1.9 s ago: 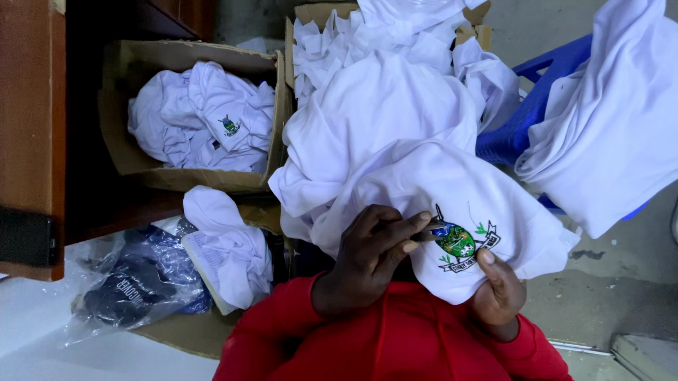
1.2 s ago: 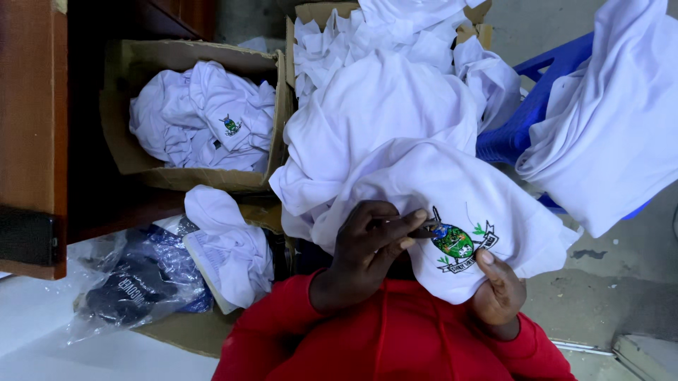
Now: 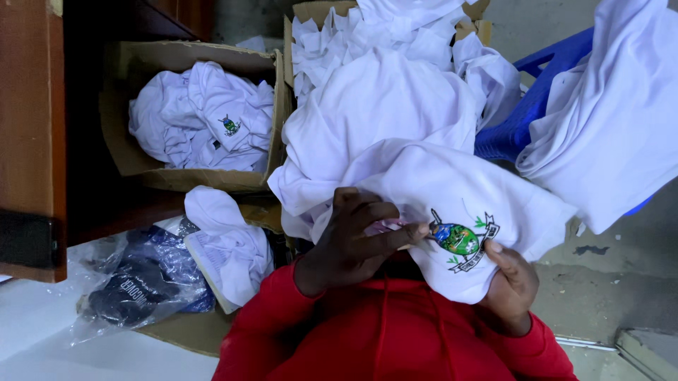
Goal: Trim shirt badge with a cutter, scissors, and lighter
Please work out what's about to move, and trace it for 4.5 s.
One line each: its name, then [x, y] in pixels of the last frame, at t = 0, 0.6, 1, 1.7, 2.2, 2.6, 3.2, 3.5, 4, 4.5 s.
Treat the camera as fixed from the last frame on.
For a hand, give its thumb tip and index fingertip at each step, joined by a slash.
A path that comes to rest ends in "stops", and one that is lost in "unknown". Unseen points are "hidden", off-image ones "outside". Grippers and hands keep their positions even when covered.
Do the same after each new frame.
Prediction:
left hand: [403, 236]/[422, 230] [401, 229]/[423, 226] [397, 228]/[418, 219] [392, 221]/[419, 222] [400, 230]/[420, 223] [394, 227]/[418, 220] [414, 246]/[424, 224] [416, 243]/[423, 218] [414, 244]/[420, 220] [419, 237]/[425, 219]
right hand: [488, 248]/[458, 221] [484, 250]/[454, 220] [485, 251]/[451, 210] [486, 246]/[445, 209] [475, 256]/[442, 213] [476, 252]/[445, 216] [481, 258]/[458, 216] [473, 267]/[475, 262] [471, 264]/[475, 262] [473, 263]/[486, 251]

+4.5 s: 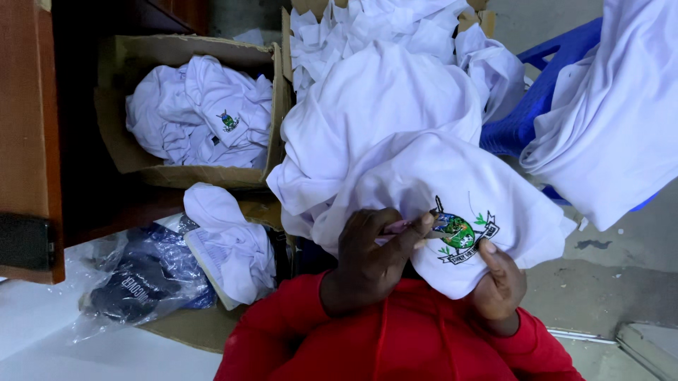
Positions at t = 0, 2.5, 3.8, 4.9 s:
white shirt with embroidered crest: [434, 190] [432, 197] [424, 181] [419, 184]
pink-handled thread snips: [411, 228] [404, 227] [412, 238] [422, 248]
left hand: [422, 235]/[428, 218] [402, 237]/[421, 228] [427, 245]/[426, 221] [435, 258]/[420, 234]
right hand: [476, 260]/[490, 249] [476, 258]/[478, 239] [464, 223]/[479, 184] [466, 239]/[476, 203]

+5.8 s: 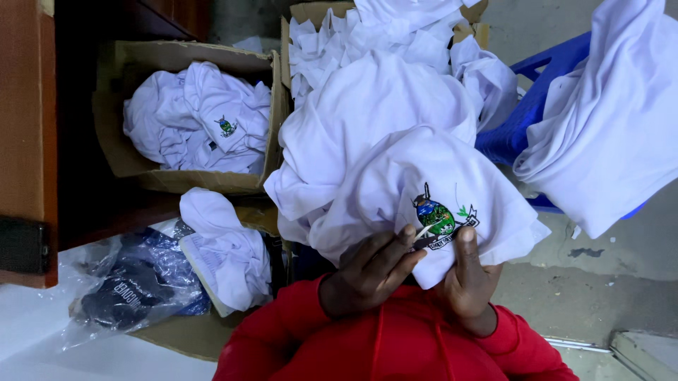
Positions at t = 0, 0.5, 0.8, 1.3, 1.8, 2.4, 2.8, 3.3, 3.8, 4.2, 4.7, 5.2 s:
pink-handled thread snips: [416, 240] [422, 245] [422, 243] [422, 244] [420, 253] [421, 252] [417, 256] [419, 255] [420, 254] [419, 255] [417, 249] [420, 255]
left hand: [423, 249]/[419, 238] [426, 252]/[417, 234] [429, 253]/[414, 232] [428, 252]/[419, 230] [421, 259]/[420, 231] [417, 263]/[421, 232] [415, 264]/[418, 237] [416, 266]/[420, 234] [416, 265]/[422, 231] [414, 265]/[423, 234] [412, 260]/[421, 230] [416, 266]/[424, 234]
right hand: [467, 228]/[486, 193] [458, 239]/[492, 202] [459, 243]/[493, 213] [462, 243]/[494, 212] [464, 247]/[470, 239] [473, 248]/[486, 225] [456, 256]/[470, 245] [452, 256]/[475, 251] [463, 252]/[480, 242] [465, 250]/[470, 239] [470, 249]/[478, 231] [477, 246]/[477, 212]

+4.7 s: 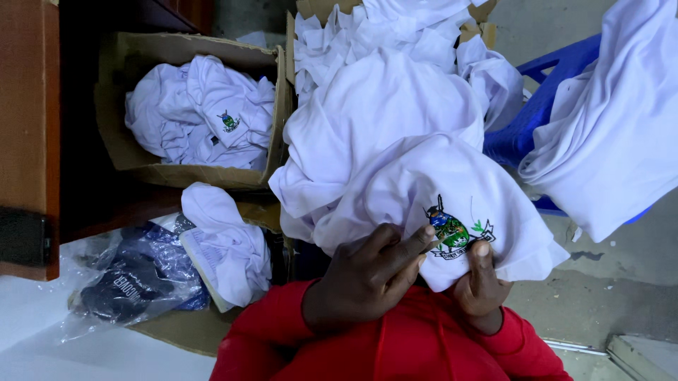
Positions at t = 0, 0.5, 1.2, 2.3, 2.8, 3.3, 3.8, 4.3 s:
pink-handled thread snips: [424, 248] [426, 254] [426, 256] [421, 238] [419, 229] stops
left hand: [418, 259]/[429, 228] [422, 265]/[431, 232] [430, 263]/[441, 241] [422, 250]/[422, 222] [416, 232]/[432, 220] [408, 228]/[436, 224] [414, 229]/[430, 220] [421, 233]/[426, 220]
right hand: [474, 248]/[483, 231] [483, 246]/[483, 211] [455, 252]/[475, 252] [468, 247]/[465, 231] [483, 235]/[487, 198] [483, 236]/[466, 208] [473, 239]/[476, 204] [466, 251]/[473, 237]

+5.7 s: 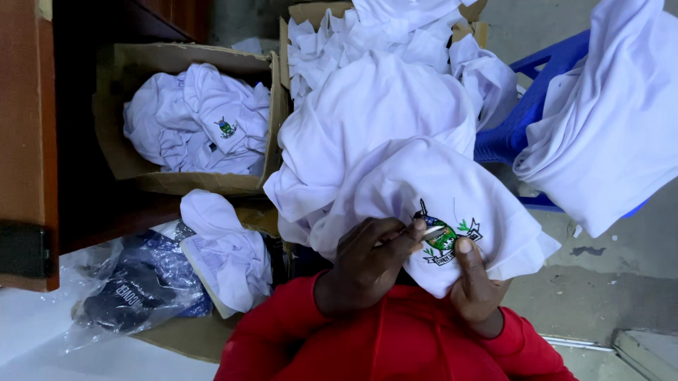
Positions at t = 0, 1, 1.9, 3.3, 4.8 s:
white shirt with embroidered crest: [422, 193] [418, 191] [415, 193] [403, 184] [409, 167]
pink-handled thread snips: [415, 237] [399, 224] [393, 227] [410, 242] hidden
left hand: [417, 239]/[420, 226] [401, 226]/[419, 212] [399, 232]/[417, 218] [410, 247]/[411, 229] [421, 259]/[442, 233]
right hand: [462, 241]/[490, 205] [444, 253]/[446, 216] [443, 248]/[444, 207] [430, 243]/[434, 224] [480, 218]/[471, 191]

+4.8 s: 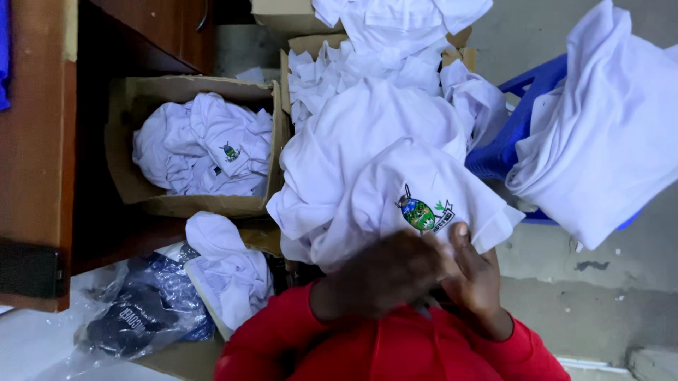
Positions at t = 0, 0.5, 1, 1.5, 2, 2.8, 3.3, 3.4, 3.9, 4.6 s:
white shirt with embroidered crest: [403, 188] [407, 190] [408, 196] [403, 199] [428, 197] [410, 196] stops
pink-handled thread snips: hidden [398, 247] [391, 250] [380, 267] [346, 252] [395, 246] [403, 249] stops
left hand: [414, 275]/[432, 249] [383, 250]/[405, 221] [409, 253]/[410, 225] [416, 289]/[420, 286] [376, 255]/[371, 259] [397, 252]/[417, 243] [408, 257]/[419, 241] [409, 258]/[419, 244] [409, 255]/[417, 245] [408, 255]/[419, 238]
right hand: [471, 236]/[463, 211] [453, 228]/[459, 191] [430, 226]/[450, 198] [428, 233]/[448, 206] [494, 218]/[511, 202] [438, 215]/[437, 192] [443, 214]/[438, 195] [443, 214]/[437, 196] [439, 217]/[435, 198] [437, 222]/[436, 203]

